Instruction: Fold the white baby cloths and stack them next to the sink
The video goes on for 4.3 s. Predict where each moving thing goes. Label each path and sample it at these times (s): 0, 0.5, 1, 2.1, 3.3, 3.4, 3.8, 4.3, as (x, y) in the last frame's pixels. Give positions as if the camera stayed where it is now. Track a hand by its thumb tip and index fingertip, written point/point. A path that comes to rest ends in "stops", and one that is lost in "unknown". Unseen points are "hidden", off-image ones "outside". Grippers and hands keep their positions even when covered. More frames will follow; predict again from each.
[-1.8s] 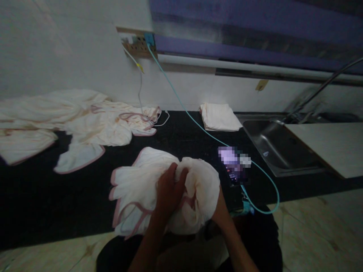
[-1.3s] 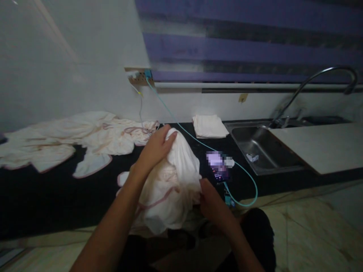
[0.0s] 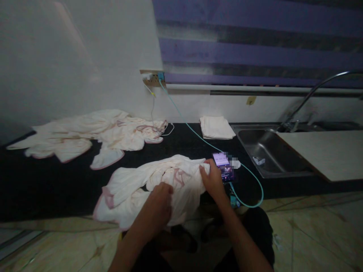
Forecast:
white baby garment with pink trim: (162, 187) (168, 189) (163, 186) (169, 184) (175, 182) stops
left hand: (166, 207)/(172, 195) (168, 177)/(162, 171) unknown
right hand: (203, 167)/(203, 165) (185, 179)/(179, 176) (184, 174)/(185, 164) (197, 168)/(197, 152) (258, 133)/(270, 129) (258, 133)/(270, 129) (256, 140)/(268, 134) (179, 188)/(183, 170)

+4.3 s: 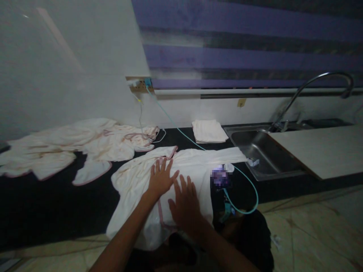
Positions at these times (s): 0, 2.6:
left hand: (176, 172)/(171, 161) (126, 168)/(125, 160)
right hand: (171, 200)/(175, 180) (173, 169)/(174, 160)

